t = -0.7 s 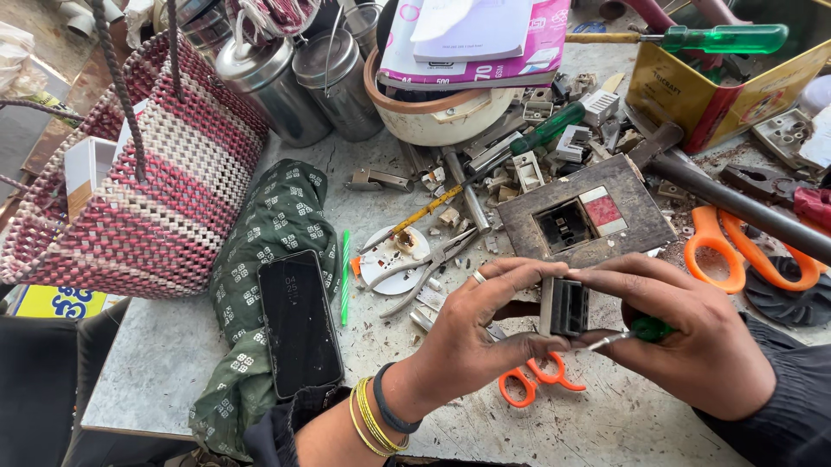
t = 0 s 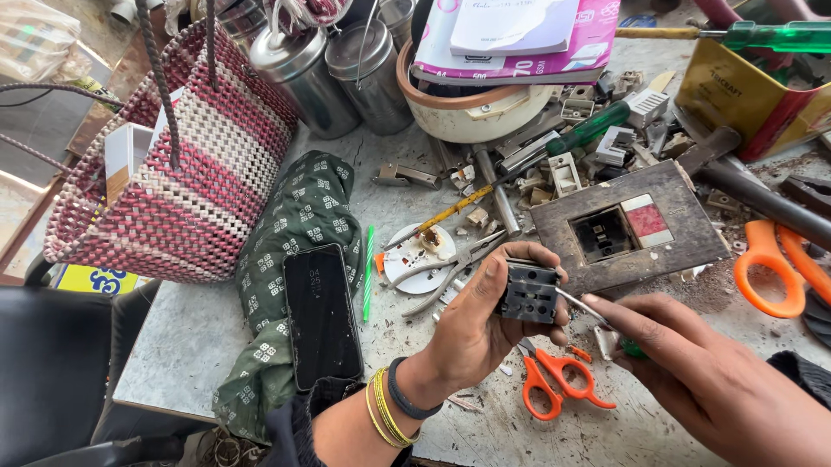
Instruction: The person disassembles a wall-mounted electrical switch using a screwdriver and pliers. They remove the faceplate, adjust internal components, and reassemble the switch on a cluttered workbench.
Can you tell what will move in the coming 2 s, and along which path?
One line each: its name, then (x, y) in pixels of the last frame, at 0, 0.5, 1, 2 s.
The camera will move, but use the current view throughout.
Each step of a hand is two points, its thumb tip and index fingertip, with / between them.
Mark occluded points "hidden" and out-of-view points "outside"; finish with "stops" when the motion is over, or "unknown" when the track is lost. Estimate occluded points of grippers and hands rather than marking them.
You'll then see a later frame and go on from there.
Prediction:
small green-handled screwdriver: (600, 319) (567, 325) (576, 311) (575, 329)
left hand: (488, 254)/(547, 258) (480, 260)/(523, 271) (511, 295)/(537, 261) (494, 303)/(545, 291)
right hand: (635, 372)/(598, 302) (627, 381)/(590, 319) (641, 365)/(594, 301) (637, 373)/(590, 319)

